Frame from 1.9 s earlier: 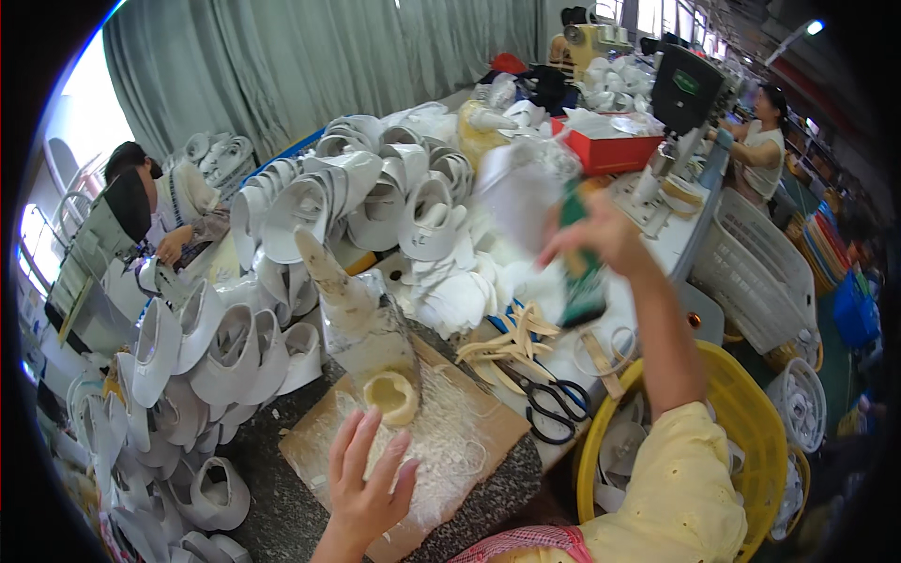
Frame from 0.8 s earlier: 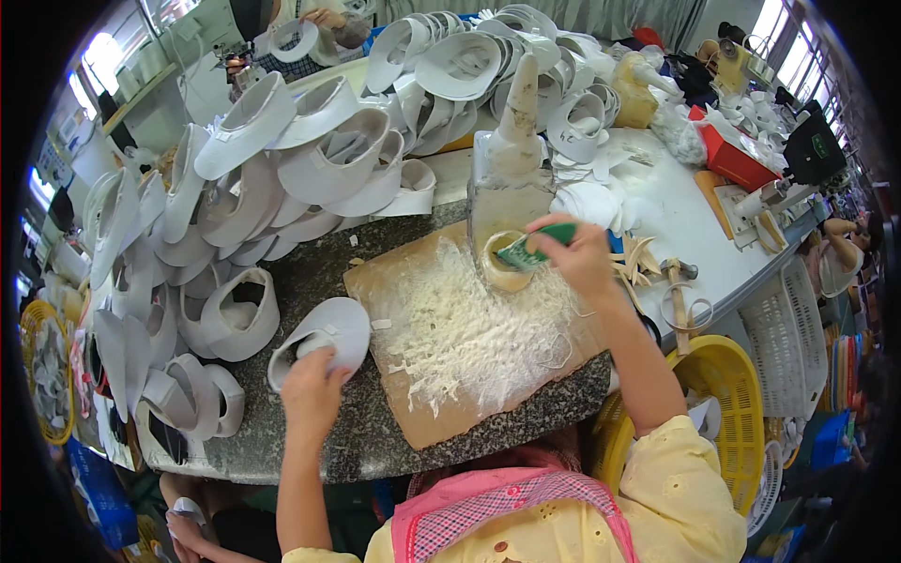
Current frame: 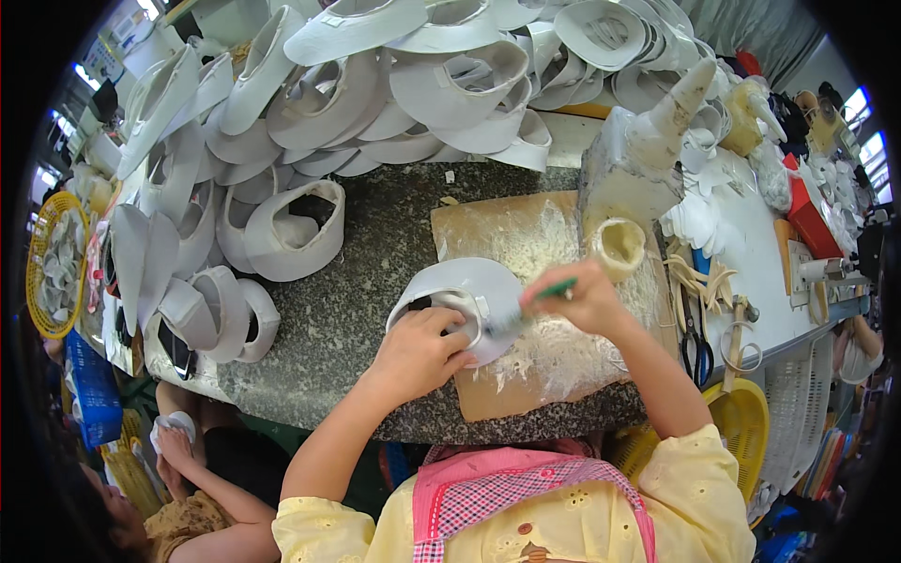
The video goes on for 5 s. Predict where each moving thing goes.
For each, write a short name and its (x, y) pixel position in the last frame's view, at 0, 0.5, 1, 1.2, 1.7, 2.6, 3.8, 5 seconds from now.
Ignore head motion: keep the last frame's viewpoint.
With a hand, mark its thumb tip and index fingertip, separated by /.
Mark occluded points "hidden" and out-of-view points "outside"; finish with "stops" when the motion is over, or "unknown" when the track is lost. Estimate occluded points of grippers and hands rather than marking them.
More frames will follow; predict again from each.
green glue brush: (532, 305) (609, 298) (680, 275) (601, 276) (535, 328) (630, 271) (590, 269) (561, 331)
white shoe upper: (458, 307) (455, 309) (474, 288) (483, 281) (452, 277) (471, 269) (492, 318) (495, 289)
left hand: (469, 360)/(461, 344) (449, 369)/(448, 345) (489, 314)/(474, 285) (434, 265)/(495, 278) (354, 270)/(448, 251) (432, 342)/(452, 318) (371, 267)/(484, 274) (542, 274)/(519, 270)
right hand: (530, 290)/(522, 280) (612, 297)/(611, 281) (699, 261)/(698, 254) (615, 275)/(615, 265) (540, 328)/(536, 325) (636, 276)/(637, 266) (596, 276)/(601, 264) (560, 340)/(562, 331)

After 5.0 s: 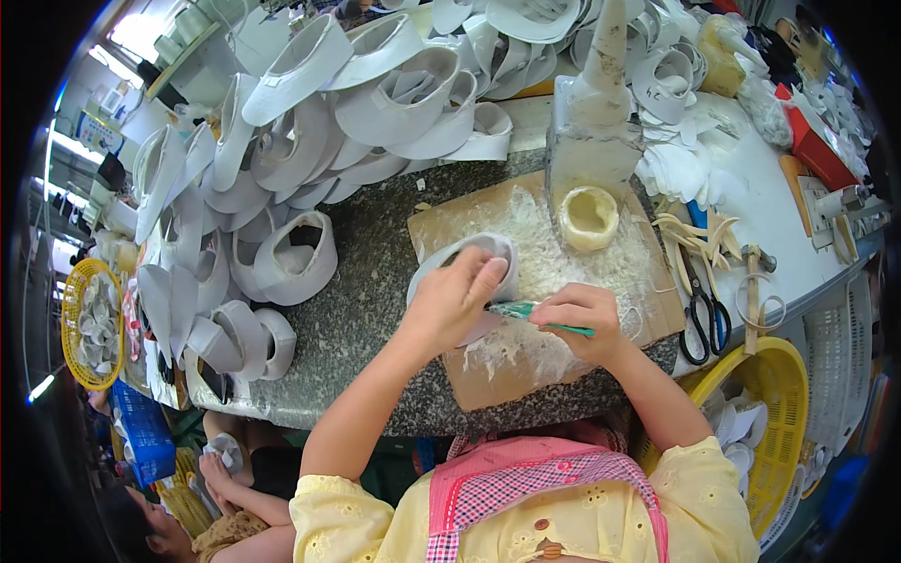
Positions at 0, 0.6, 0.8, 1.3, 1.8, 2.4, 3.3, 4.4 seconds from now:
green glue brush: (538, 317) (467, 332) (539, 301) (567, 307) (575, 321) (653, 256) (620, 264) (515, 266)
white shoe upper: (463, 286) (453, 287) (450, 290) (462, 286) (473, 288) (446, 277) (422, 242) (436, 296)
left hand: (502, 264)/(489, 264) (405, 300)/(400, 298) (407, 308)/(402, 297) (425, 307)/(434, 294) (439, 313)/(443, 295) (394, 284)/(406, 255) (450, 303)/(460, 278) (470, 363)/(476, 336)
right hand: (541, 325)/(537, 316) (488, 334)/(466, 341) (543, 311)/(534, 304) (570, 314)/(559, 309) (575, 332)/(566, 322) (660, 249)/(658, 240) (638, 252)/(632, 245) (516, 258)/(514, 253)

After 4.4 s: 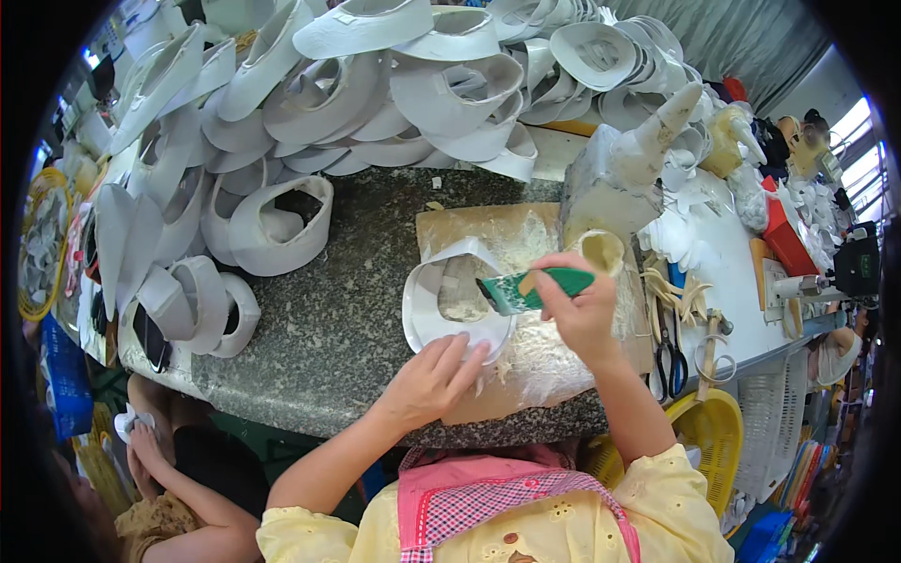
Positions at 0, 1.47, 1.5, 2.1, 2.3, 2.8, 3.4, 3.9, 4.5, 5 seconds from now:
green glue brush: (535, 289) (575, 337) (583, 340) (581, 358) (582, 364) (696, 283) (647, 168) (624, 370) (611, 259) (646, 311)
white shoe upper: (458, 301) (454, 302) (455, 299) outside (270, 39) (255, 38) (274, 30) stops
white shoe upper marked 24: (683, 158) (683, 158) (683, 158) (683, 158) (683, 158) (683, 158) (669, 164) (660, 305) (407, 317) (451, 325)
left hand: (460, 375)/(474, 349) (444, 368)/(450, 352) (442, 362)/(449, 348) (177, 8)/(184, 3) (225, 87)/(227, 85) (198, 90)/(213, 99) (373, 278)/(366, 260) (597, 377)/(626, 355) (402, 358)/(395, 339) (442, 364)/(438, 349)
right hand: (539, 281)/(536, 276) (594, 330)/(593, 327) (612, 323)/(609, 322) (607, 344)/(597, 336) (612, 354)/(603, 343) (709, 275)/(706, 271) (645, 152)/(646, 158) (636, 383)/(638, 368) (616, 247)/(619, 242) (662, 300)/(660, 292)

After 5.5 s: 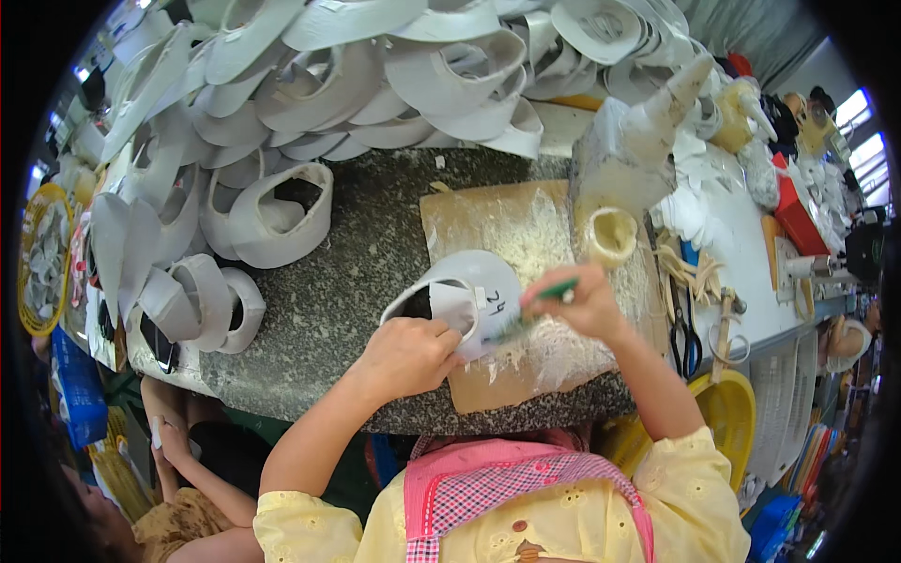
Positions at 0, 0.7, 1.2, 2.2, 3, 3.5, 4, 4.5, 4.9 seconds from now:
green glue brush: (531, 311) (666, 247) (581, 288) (653, 252) (634, 295) (577, 303) (556, 327) (575, 320) (578, 329)
white shoe upper marked 24: (456, 303) (475, 311) (461, 274) (446, 266) (431, 265) (483, 300) (495, 291) (481, 296) (477, 294)
left hand: (452, 362)/(447, 348) (461, 358)/(446, 346) (452, 275)/(472, 270) (442, 243)/(454, 271) (454, 326)/(459, 290) (367, 249)/(467, 246) (396, 231)/(493, 238) (516, 224)/(546, 228) (558, 248)/(551, 233)
right hand: (532, 300)/(524, 291) (670, 248)/(674, 236) (597, 285)/(598, 267) (651, 253)/(654, 243) (656, 292)/(649, 279) (572, 310)/(579, 296) (571, 328)/(568, 320) (594, 323)/(591, 319) (595, 332)/(595, 328)

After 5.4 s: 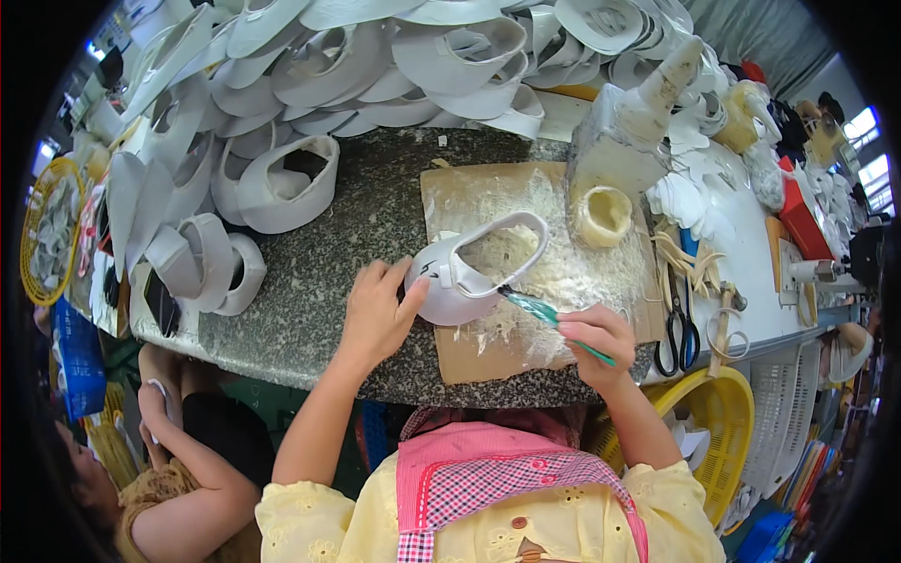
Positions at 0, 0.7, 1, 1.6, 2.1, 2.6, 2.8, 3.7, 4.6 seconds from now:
green glue brush: (552, 320) (540, 303) (588, 275) (561, 335) (647, 242) (550, 278) (533, 280) (682, 269) (543, 213)
white shoe upper marked 24: (472, 270) (475, 261) (486, 256) (525, 271) (502, 244) (513, 223) (521, 221) (517, 168) (493, 238)
left hand: (420, 284)/(411, 262) (414, 282)/(419, 266) (418, 277)/(426, 260) (469, 304)/(484, 286) (403, 265)/(424, 242) (481, 198)/(497, 180) (490, 208)/(508, 191) (520, 258)/(525, 231) (486, 329)/(495, 309)
right hand: (564, 337)/(565, 328) (561, 304)/(545, 298) (601, 288)/(587, 285) (565, 329)/(555, 327) (669, 247)/(671, 235) (558, 289)/(557, 276) (535, 290)/(529, 277) (701, 270)/(702, 258) (546, 211)/(546, 206)

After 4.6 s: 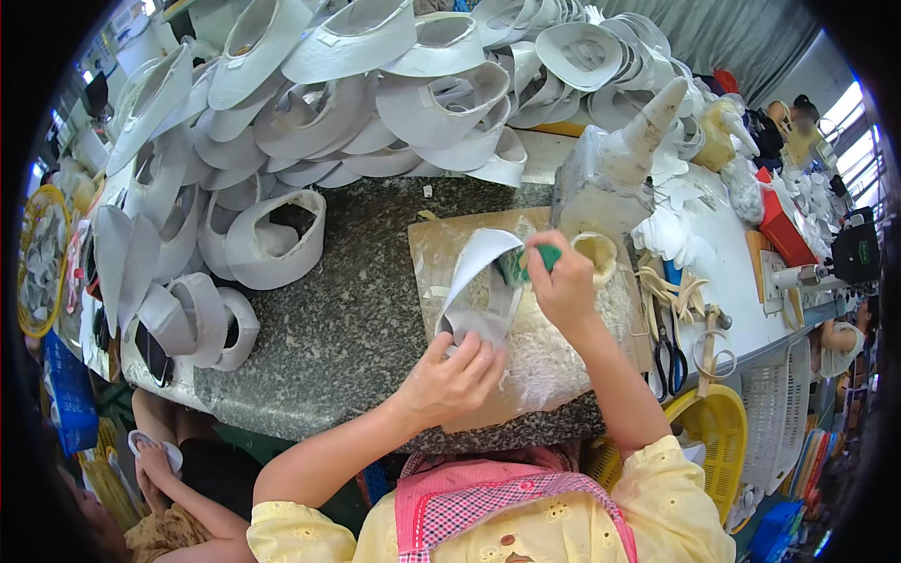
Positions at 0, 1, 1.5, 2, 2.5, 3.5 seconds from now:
green glue brush: (527, 263) (462, 329) (485, 321) (576, 328) (591, 336) (598, 311)
white shoe upper marked 24: (479, 291) (457, 303) (454, 314) (451, 288) (238, 95) (95, 209)
left hand: (477, 377)/(484, 358) (449, 384)/(455, 365) (447, 387)/(452, 368) (439, 335)/(440, 330) (149, 139)/(151, 121) (96, 282)/(74, 306)
right hand: (529, 261)/(529, 256) (480, 340)/(468, 343) (496, 333)/(484, 328) (591, 304)/(594, 301) (606, 311)/(599, 311) (625, 296)/(616, 289)

